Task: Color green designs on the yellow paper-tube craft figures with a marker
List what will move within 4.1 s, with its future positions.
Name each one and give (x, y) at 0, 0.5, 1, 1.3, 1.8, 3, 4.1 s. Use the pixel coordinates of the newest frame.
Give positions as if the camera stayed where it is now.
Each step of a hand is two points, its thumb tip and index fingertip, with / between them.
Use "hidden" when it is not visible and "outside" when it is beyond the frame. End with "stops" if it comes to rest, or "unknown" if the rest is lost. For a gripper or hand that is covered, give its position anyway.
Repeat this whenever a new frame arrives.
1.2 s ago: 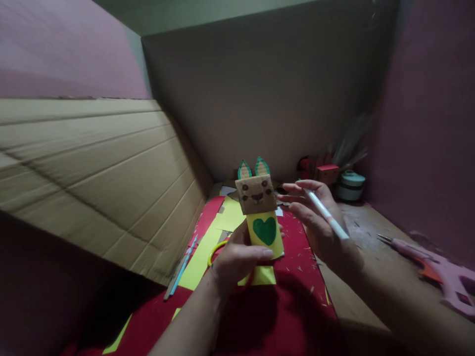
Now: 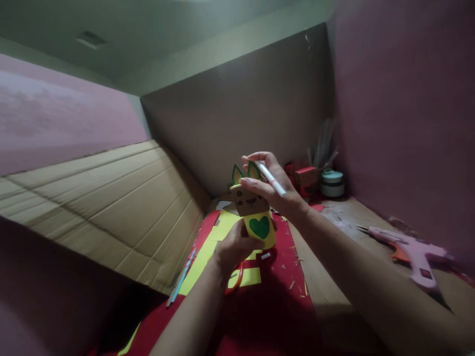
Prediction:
yellow paper-tube animal figure with cardboard head: (255, 215) (260, 210) (236, 206) (233, 205) (236, 204) hidden (242, 206)
white marker with green tip: (269, 177) (275, 179) (293, 199) (287, 241) (284, 245) (292, 223) (299, 217)
left hand: (266, 246)/(269, 222) (285, 248)/(264, 216) (257, 228)/(247, 213) (260, 226)/(245, 215) (257, 229)/(242, 211) unknown
right hand: (239, 182)/(249, 162) (250, 175)/(262, 163) (260, 174)/(252, 180) (256, 223)/(255, 219) (259, 231)/(253, 231) (268, 204)/(265, 211) (272, 199)/(273, 198)

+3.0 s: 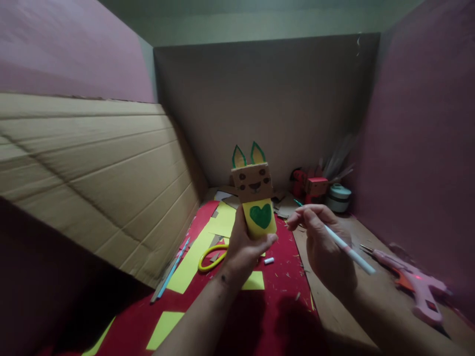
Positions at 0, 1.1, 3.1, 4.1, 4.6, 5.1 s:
yellow paper-tube animal figure with cardboard head: hidden (264, 204) (283, 210) (287, 217) (310, 233) (305, 236)
white marker with green tip: (334, 236) (340, 230) (333, 199) (338, 200) (365, 219) (355, 228)
right hand: (303, 209)/(297, 216) (310, 205)/(309, 203) (308, 197)/(305, 185) (314, 217)/(310, 186) (339, 242)/(330, 202) (325, 237)/(330, 207)

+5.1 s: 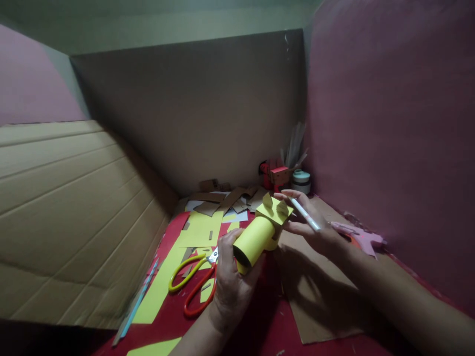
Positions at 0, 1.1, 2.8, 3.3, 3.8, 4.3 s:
yellow paper-tube animal figure with cardboard head: (263, 229) (287, 245) (274, 245) (272, 245) (270, 246) (275, 251)
white marker with green tip: (303, 212) (321, 218) (312, 224) (310, 226) (308, 227) (312, 230)
left hand: (258, 252)/(243, 231) (256, 247)/(247, 235) (271, 259)/(264, 255) (274, 266)/(266, 255) (271, 260)/(262, 253) (257, 249)/(248, 242)
right hand: (279, 226)/(282, 197) (291, 223)/(296, 199) (287, 233)/(288, 202) (287, 234)/(287, 204) stops

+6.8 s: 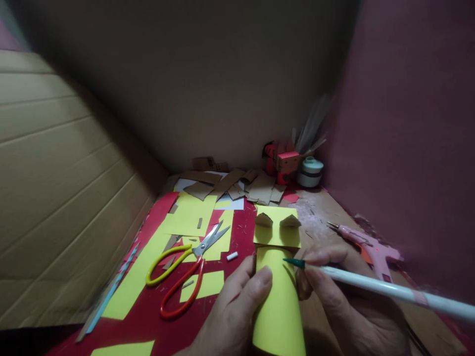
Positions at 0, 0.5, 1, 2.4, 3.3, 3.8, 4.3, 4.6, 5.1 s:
white marker with green tip: (380, 287) (386, 295) (378, 308) (377, 301) (382, 296) (386, 296) (390, 302) (383, 317) (383, 310)
left hand: (273, 262)/(280, 255) (273, 262)/(282, 260) (274, 265)/(278, 253) (269, 265)/(262, 255) unknown
right hand: (307, 260)/(309, 265) (309, 271)/(308, 275) (305, 272)/(306, 276) (307, 268)/(306, 280) (306, 267)/(308, 273) (308, 259)/(306, 268) (307, 270)/(310, 276) (308, 272)/(310, 287) (312, 273)/(311, 288)

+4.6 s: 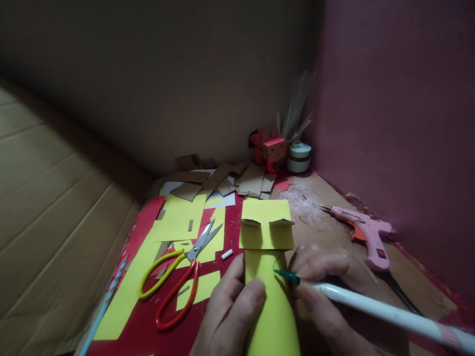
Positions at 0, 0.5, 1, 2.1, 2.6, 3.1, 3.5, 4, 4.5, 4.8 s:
white marker with green tip: (379, 311) (378, 304) (378, 305) (385, 284) stops
left hand: (258, 266)/(255, 247) (261, 266)/(264, 249) (259, 265)/(262, 249) (250, 268)/(244, 254) (250, 269)/(248, 252) (250, 272)/(250, 254) (252, 271)/(250, 253) (250, 272)/(252, 255) (250, 273)/(249, 254) (247, 271)/(248, 254)
right hand: (296, 269)/(299, 285) (300, 270)/(301, 287) (296, 274)/(300, 287) (300, 258)/(300, 268) (302, 262)/(303, 266) (299, 258)/(301, 264) (303, 260)/(305, 267) (303, 266)/(304, 269) stops

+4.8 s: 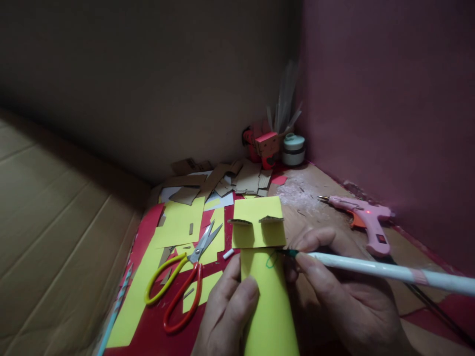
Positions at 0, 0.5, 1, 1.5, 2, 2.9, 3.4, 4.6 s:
white marker with green tip: (379, 269) (379, 273) (380, 272) (379, 276) (378, 278) (373, 283) stops
left hand: (245, 269)/(248, 251) (246, 266)/(250, 251) (246, 271)/(248, 253) (249, 275)/(247, 257) (250, 277)/(248, 256) (253, 268)/(253, 252) (250, 267)/(251, 251) (253, 270)/(250, 254)
right hand: (297, 257)/(297, 259) (296, 260)/(297, 270) (297, 257)/(297, 262) (298, 263)/(299, 269) (297, 262)/(298, 269) (298, 267)/(300, 280) (299, 263)/(298, 275) (299, 268)/(301, 278)

